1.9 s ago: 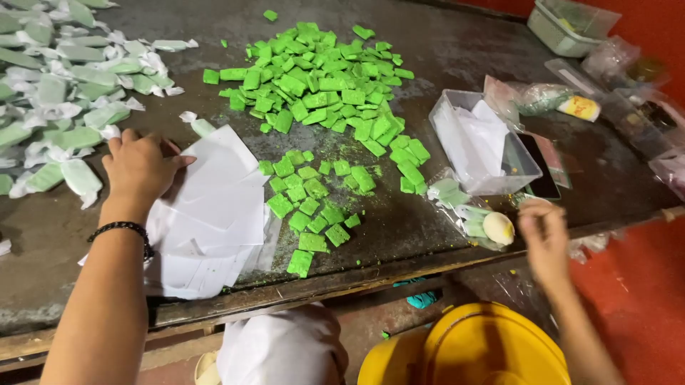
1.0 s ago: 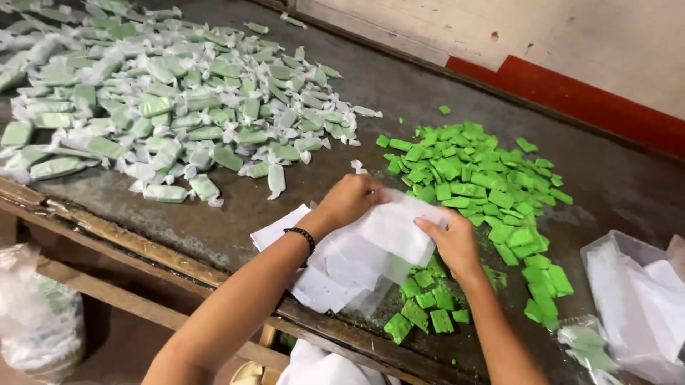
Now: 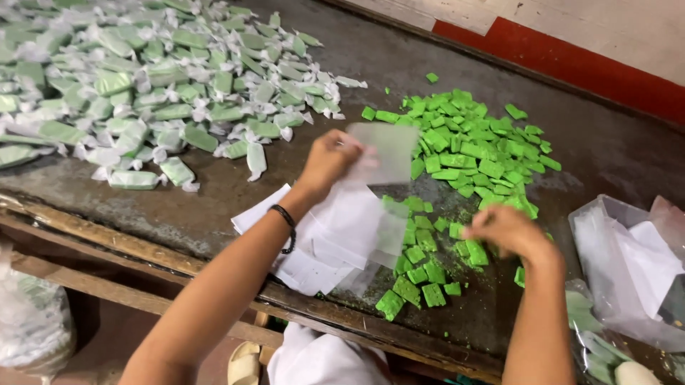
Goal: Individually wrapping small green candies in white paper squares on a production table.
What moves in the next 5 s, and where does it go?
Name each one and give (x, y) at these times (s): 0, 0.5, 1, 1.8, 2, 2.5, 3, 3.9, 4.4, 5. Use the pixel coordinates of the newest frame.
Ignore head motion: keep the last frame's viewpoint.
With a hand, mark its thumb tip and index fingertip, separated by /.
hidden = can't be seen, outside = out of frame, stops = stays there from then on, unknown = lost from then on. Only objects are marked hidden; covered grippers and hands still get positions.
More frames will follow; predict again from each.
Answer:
translucent white paper square: (382, 153) (392, 185) (398, 186) (418, 185) (416, 183) (425, 188) (424, 186) (419, 190) (433, 198) hidden
green rectangular candy: hidden (463, 218) (426, 180) (416, 181) (413, 183) (418, 192) (422, 193) (422, 192) (436, 199) hidden
left hand: (369, 152)/(370, 147) (379, 168)/(383, 174) (386, 168)/(393, 169) (407, 181)/(395, 158) (412, 186)/(402, 156) (414, 188)/(412, 170) (421, 199)/(418, 192) (415, 192)/(414, 176) (422, 207)/(408, 210) (364, 219)/(362, 200)
right hand: (463, 236)/(476, 227) (461, 215)/(466, 201) (445, 178)/(443, 185) (438, 181)/(453, 163) (425, 189)/(426, 191) (430, 193)/(432, 186) (427, 200)/(423, 194) (440, 193)/(444, 192) (455, 184)/(468, 186) (464, 204)/(454, 190)

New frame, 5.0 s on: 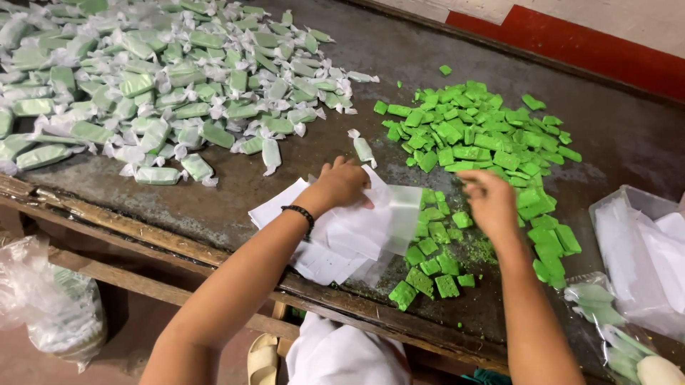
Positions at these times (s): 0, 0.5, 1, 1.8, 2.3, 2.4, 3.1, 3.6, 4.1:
translucent white paper square: hidden (369, 161) (372, 159) (364, 147) (394, 174) (397, 173) (416, 175) (426, 175) (421, 166)
green rectangular candy: hidden hidden hidden (435, 189) (408, 174) (411, 173) stops
left hand: (371, 207)/(369, 189) (358, 157)/(336, 157) (377, 144)/(374, 141) (346, 123)/(349, 122) (402, 171)/(391, 147) (404, 168)/(397, 146) (410, 172)/(404, 146) (409, 194)/(420, 165) (410, 175)/(400, 171)
right hand: (471, 191)/(460, 176) (541, 210)/(524, 206) (448, 212)/(463, 200) (440, 187)/(432, 182) (412, 181)/(427, 155) (421, 174)/(440, 157) (425, 181)/(427, 174) (430, 179)/(434, 169) (437, 177)/(428, 163)

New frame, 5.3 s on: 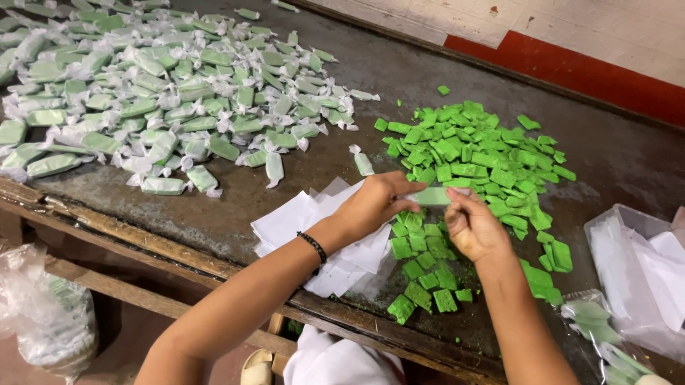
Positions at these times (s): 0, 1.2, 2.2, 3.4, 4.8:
translucent white paper square: hidden (356, 190) (414, 198) (424, 205) hidden
green rectangular candy: hidden (484, 258) (408, 194) (424, 205) hidden
left hand: (422, 212)/(427, 190) (357, 178)/(348, 151) (412, 200)/(402, 164) (422, 224)/(424, 198) (346, 205)/(331, 181)
right hand: (449, 193)/(456, 194) (470, 251)/(481, 258) (421, 203)/(422, 193) (443, 201)/(443, 194) (486, 258)/(497, 255)

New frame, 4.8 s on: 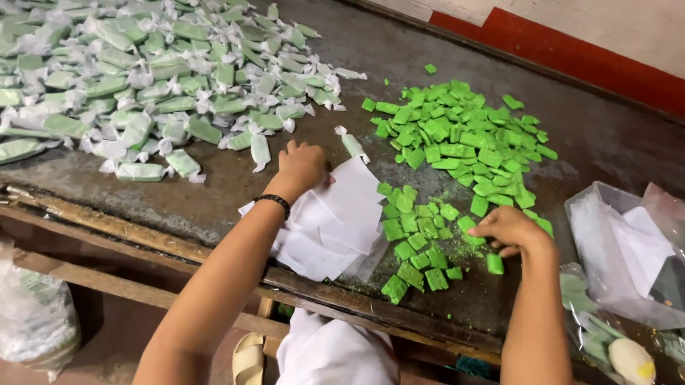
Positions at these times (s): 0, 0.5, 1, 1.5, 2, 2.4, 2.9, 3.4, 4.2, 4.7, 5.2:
translucent white paper square: (351, 192) (361, 179) (372, 181) (389, 188) (396, 172) (407, 170) (408, 173) (411, 175) (434, 160) (415, 170) (407, 166)
green rectangular candy: (471, 230) (408, 182) (389, 187) (390, 190) (410, 173) (405, 172) (405, 175) (408, 176) (432, 166) (408, 173) (407, 174)
left hand: (333, 185)/(317, 161) (355, 146)/(350, 154) (382, 147)/(374, 150) (387, 166)/(391, 162) (398, 168)/(396, 160) (397, 166)/(397, 144) (397, 168)/(399, 152) (400, 172)/(405, 141) (371, 143)/(375, 100) (401, 172)/(392, 167) (379, 141)/(354, 99)
right hand: (472, 233)/(482, 230) (413, 194)/(418, 184) (394, 198)/(399, 186) (398, 192)/(404, 190) (418, 175)/(426, 165) (420, 180)/(423, 171) (455, 165)/(449, 162) (426, 177)/(424, 190) (447, 171)/(449, 172) (440, 178)/(437, 171) (423, 186)/(446, 146)

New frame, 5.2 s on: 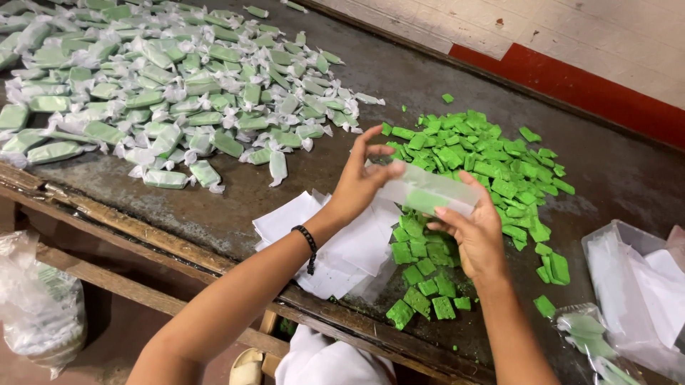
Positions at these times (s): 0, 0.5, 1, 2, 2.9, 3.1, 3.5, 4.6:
translucent white paper square: (427, 192) (427, 217) (437, 210) (437, 229) hidden hidden hidden hidden
green rectangular candy: (426, 201) (425, 218) (433, 209) (437, 229) hidden hidden hidden hidden
translucent white paper square: hidden hidden hidden hidden (383, 211) (398, 210) (375, 215) (405, 225)
green rectangular candy: hidden hidden hidden hidden (441, 197) (393, 224) (450, 197) (405, 225)
left hand: (402, 167)/(379, 126) (425, 210)/(428, 202) (420, 211)/(419, 202) (432, 243)/(426, 237) (393, 205)/(383, 200) (389, 202)/(389, 203) (361, 211)/(354, 191) (402, 226)/(424, 193)
right hand: (441, 214)/(466, 177) (443, 213)/(438, 206) (435, 219)/(444, 209) (443, 227)/(452, 219) (456, 199)/(452, 196) (406, 223)/(397, 218) (468, 204)/(465, 199) (410, 227)/(415, 210)

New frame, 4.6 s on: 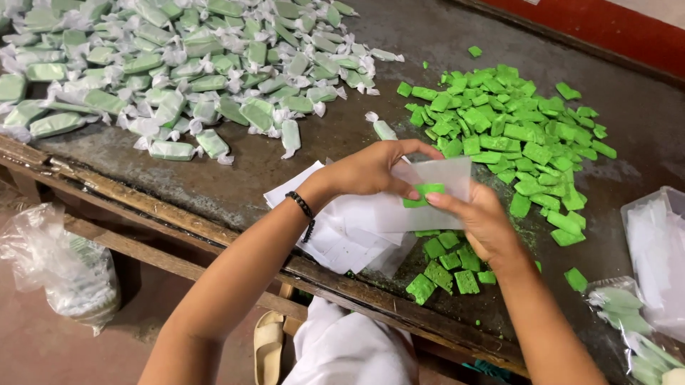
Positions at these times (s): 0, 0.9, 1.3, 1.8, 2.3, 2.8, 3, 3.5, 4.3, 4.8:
translucent white paper square: (424, 195) (453, 182) (450, 179) (450, 178) (461, 192) (444, 170) (442, 170) (443, 183) (451, 176) hidden
green rectangular candy: (424, 195) (450, 180) (446, 179) (448, 177) (449, 179) (444, 173) (438, 184) (443, 183) (451, 176) hidden
left hand: (421, 196)/(446, 159) (431, 164)/(434, 130) (433, 177)/(440, 128) (431, 173)/(439, 121) (441, 187)/(439, 179) (440, 175)/(436, 159) (439, 182)/(426, 100) (440, 194)/(440, 181) (432, 176)/(418, 181) (371, 171)/(357, 133)
right hand: (430, 197)/(435, 178) (460, 184)/(464, 175) (458, 182)/(461, 172) (456, 184)/(459, 173) (451, 187)/(450, 173) (456, 178)/(473, 172) (447, 187)/(483, 147) (457, 184)/(461, 175) (479, 174)/(486, 170) (517, 197)/(533, 202)

